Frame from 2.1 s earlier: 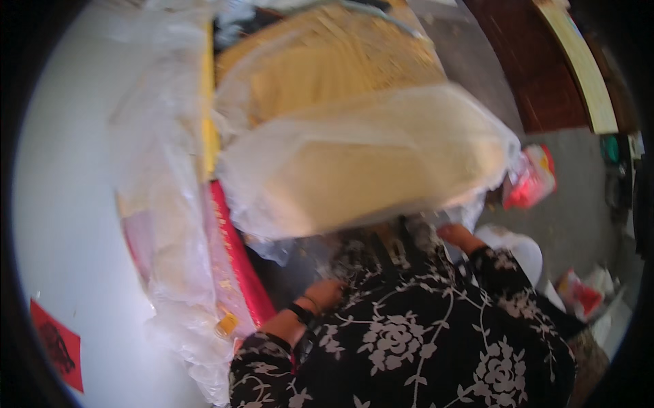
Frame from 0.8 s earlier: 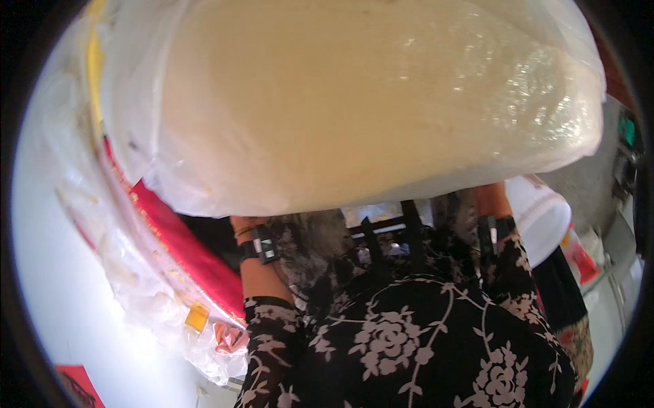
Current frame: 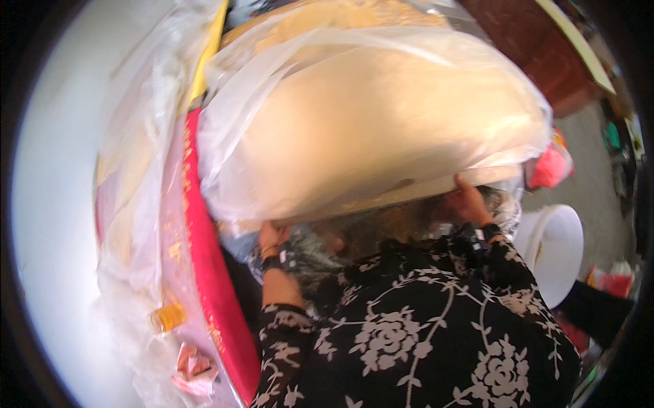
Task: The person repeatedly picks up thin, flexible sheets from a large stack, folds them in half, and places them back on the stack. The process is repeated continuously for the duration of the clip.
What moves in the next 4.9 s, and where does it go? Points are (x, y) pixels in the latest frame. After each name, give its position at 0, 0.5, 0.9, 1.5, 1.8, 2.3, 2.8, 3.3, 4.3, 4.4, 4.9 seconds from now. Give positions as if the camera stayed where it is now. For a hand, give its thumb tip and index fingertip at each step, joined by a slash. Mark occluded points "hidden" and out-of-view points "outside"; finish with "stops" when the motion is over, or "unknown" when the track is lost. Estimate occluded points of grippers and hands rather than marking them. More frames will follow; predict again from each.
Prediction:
large stack of thin yellow sheets: (380, 128) (400, 141) (428, 140) (428, 140) (428, 140) (428, 140) (443, 136) (442, 139) (414, 153) (414, 155) (422, 135)
translucent plastic wrap: (373, 122) (387, 135) (398, 135) (398, 135) (405, 137) (414, 128) (424, 131) (423, 135) (399, 142) (401, 143) (383, 142)
left hand: (284, 224)/(274, 217) (270, 226)/(278, 223) (314, 233)/(325, 241) (357, 33)/(341, 8) (369, 74)/(359, 63) (388, 51)/(388, 36) (392, 74)/(381, 53) (381, 66)/(368, 52) (391, 105)/(388, 73) (335, 90)/(331, 55) (259, 109)/(256, 112)
right hand: (456, 175)/(449, 181) (460, 182)/(450, 185) (454, 204)/(446, 212) (491, 123)/(495, 103) (493, 116)/(495, 112) (508, 101)/(523, 100) (544, 136)/(547, 138) (551, 131)/(532, 120) (541, 166)/(529, 161) (544, 166)/(534, 164) (511, 128)/(510, 114)

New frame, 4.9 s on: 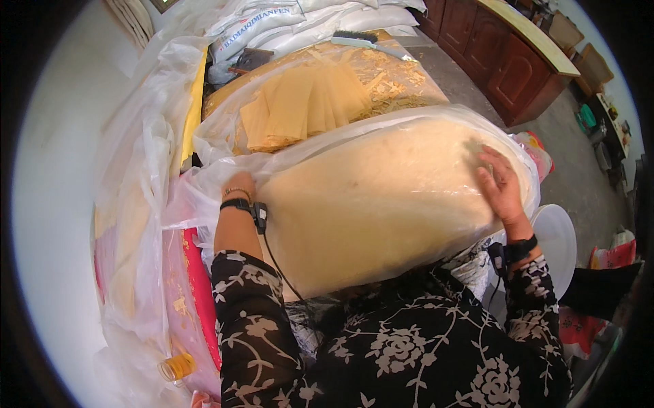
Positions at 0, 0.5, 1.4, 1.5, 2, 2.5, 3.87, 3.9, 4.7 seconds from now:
translucent plastic wrap: (368, 194) (380, 203) (387, 204) (387, 227) (404, 291) (399, 290) (368, 284) (378, 279) (370, 287)
thin batch of yellow sheets: hidden hidden hidden hidden (407, 208) (407, 208) (370, 210) (368, 210) (372, 228)
left hand: (249, 174)/(246, 176) (309, 182)/(313, 172) (345, 264)/(376, 250) (380, 316)/(415, 299) (320, 340)/(318, 322) (309, 300)/(303, 300) (326, 156)/(320, 156) (325, 152)/(317, 158) (426, 241)/(436, 213)
right hand: (483, 171)/(481, 157) (458, 146)/(459, 127) (455, 145)/(451, 121) (457, 165)/(448, 149) (498, 287)/(498, 274) (504, 207)/(506, 191) (470, 225)/(456, 214) (470, 227)/(455, 216) (470, 242)/(456, 218)

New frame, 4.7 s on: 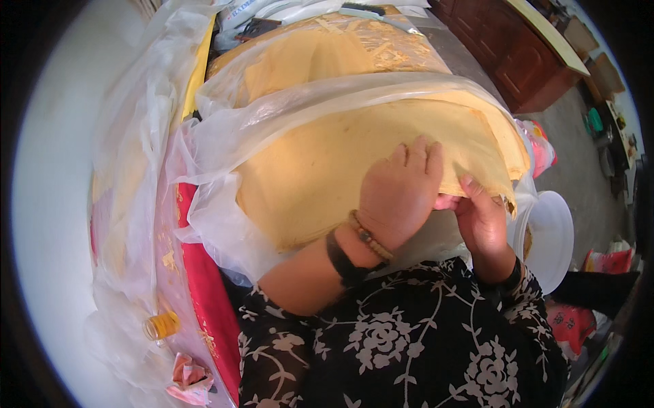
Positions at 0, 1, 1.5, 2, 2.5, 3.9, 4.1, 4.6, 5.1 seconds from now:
thin batch of yellow sheets: (368, 163) (391, 132) (390, 145) (362, 161) (360, 168) stops
left hand: (423, 173)/(432, 143) (265, 197)/(268, 189) (253, 198)/(258, 190) (268, 225)/(272, 220) (186, 216)/(190, 217) (151, 168)/(144, 169) (146, 167)/(143, 170) (144, 169)/(142, 165) (129, 178)/(127, 178)
right hand: (468, 176)/(453, 156) (485, 154)/(476, 160) (507, 186)/(500, 185) (523, 176)/(521, 191) (409, 145)/(405, 136) (423, 151)/(414, 146) stops

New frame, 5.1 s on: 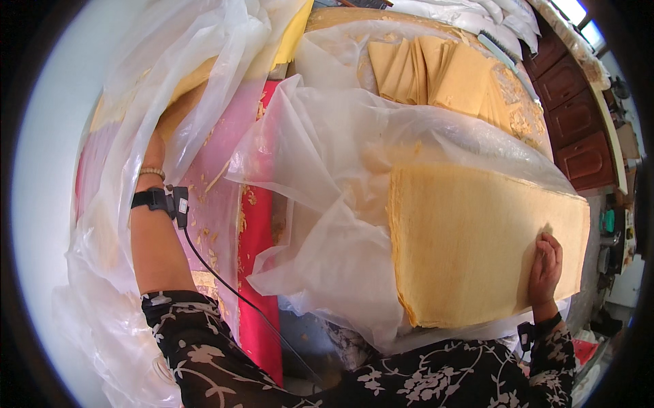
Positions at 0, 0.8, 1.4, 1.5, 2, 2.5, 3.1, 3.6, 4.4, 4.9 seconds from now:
yellow sheets with browned edge: (186, 97) (207, 86) (198, 80) (196, 84) (183, 21) hidden (528, 248) (531, 257) (531, 256) (551, 257)
large translucent plastic cover: (148, 112) (158, 110) (152, 102) (149, 99) (177, 114) (337, 204) stops
left hand: (151, 121)/(146, 119) (201, 120)/(197, 92) (170, 87)/(163, 86) (167, 101)/(159, 94) (76, 145)/(71, 132) unknown
right hand: (542, 251)/(540, 244) (539, 250)/(538, 236) (539, 251)/(538, 237) (539, 251)/(538, 237) (536, 248)/(538, 234) (539, 251)/(513, 226) (567, 273)/(568, 268) (570, 272)/(569, 266) (570, 277)/(566, 271) (565, 295)/(566, 289)

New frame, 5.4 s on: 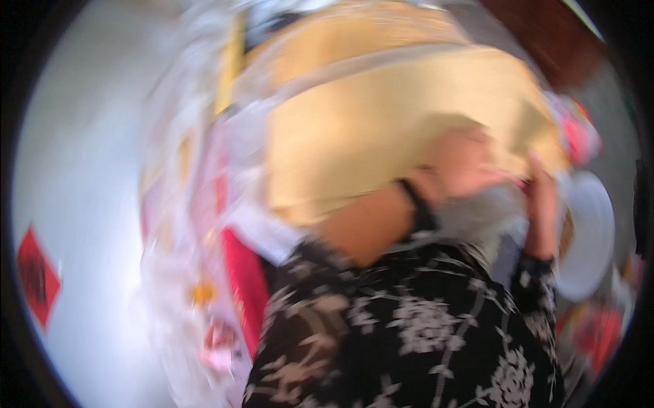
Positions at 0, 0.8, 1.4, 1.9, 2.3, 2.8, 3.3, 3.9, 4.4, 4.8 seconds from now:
yellow sheets with browned edge: (404, 128) (409, 124) (423, 126) (429, 129) (430, 121) (429, 106) (429, 108) (425, 109) (430, 108) (431, 114)
large translucent plastic cover: (174, 158) (174, 158) (172, 157) (179, 156) (175, 178) (169, 211) (140, 246) stops
small glass jar of yellow liquid: (201, 293) (201, 293) (201, 293) (201, 293) (201, 293) (201, 293) (206, 293) (200, 294) (177, 247) (191, 237)
left hand: (502, 178)/(485, 151) (354, 90)/(355, 75) (207, 159)/(202, 156) (221, 160)/(219, 159) (232, 149)/(220, 148) (210, 205)/(202, 207) (200, 282)/(180, 293) (198, 286)/(175, 292) (177, 239)/(155, 245) (190, 232)/(169, 237)
right hand: (533, 153)/(524, 149) (535, 147)/(533, 140) (549, 153)/(547, 148) (555, 156)/(552, 150) (556, 155)/(555, 147) (558, 140)/(551, 137) (553, 147)/(554, 135) (551, 154)/(552, 131) (551, 148)/(553, 133) (553, 146)/(550, 138)

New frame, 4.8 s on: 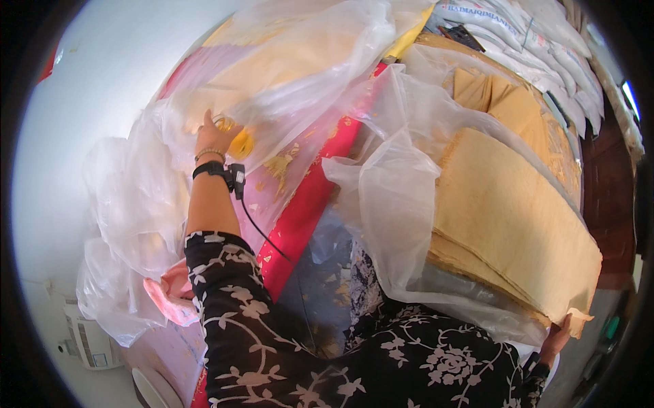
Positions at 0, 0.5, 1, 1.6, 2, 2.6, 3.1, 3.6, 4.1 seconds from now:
yellow sheets with browned edge: (516, 224) (535, 246) (573, 290) (545, 257) (562, 250) stops
single thin yellow sheet: hidden hidden (567, 257) (528, 193) (501, 203) (510, 198) (472, 109) (574, 180) (530, 233)
left hand: (237, 129)/(203, 114) (491, 171)/(494, 156) (579, 286)/(578, 278) (496, 182)/(488, 170) (428, 195)/(420, 180) (498, 272)/(515, 223) (457, 123)/(438, 116) (543, 96)/(538, 91) (485, 222)/(506, 197)
right hand: (567, 316)/(567, 309) (576, 306)/(573, 302) (567, 303)/(562, 297) (584, 309)/(587, 308) (532, 237)/(548, 230) (532, 224)/(522, 214) (509, 236)/(521, 215) (560, 272)/(549, 237) (537, 285)/(527, 280)

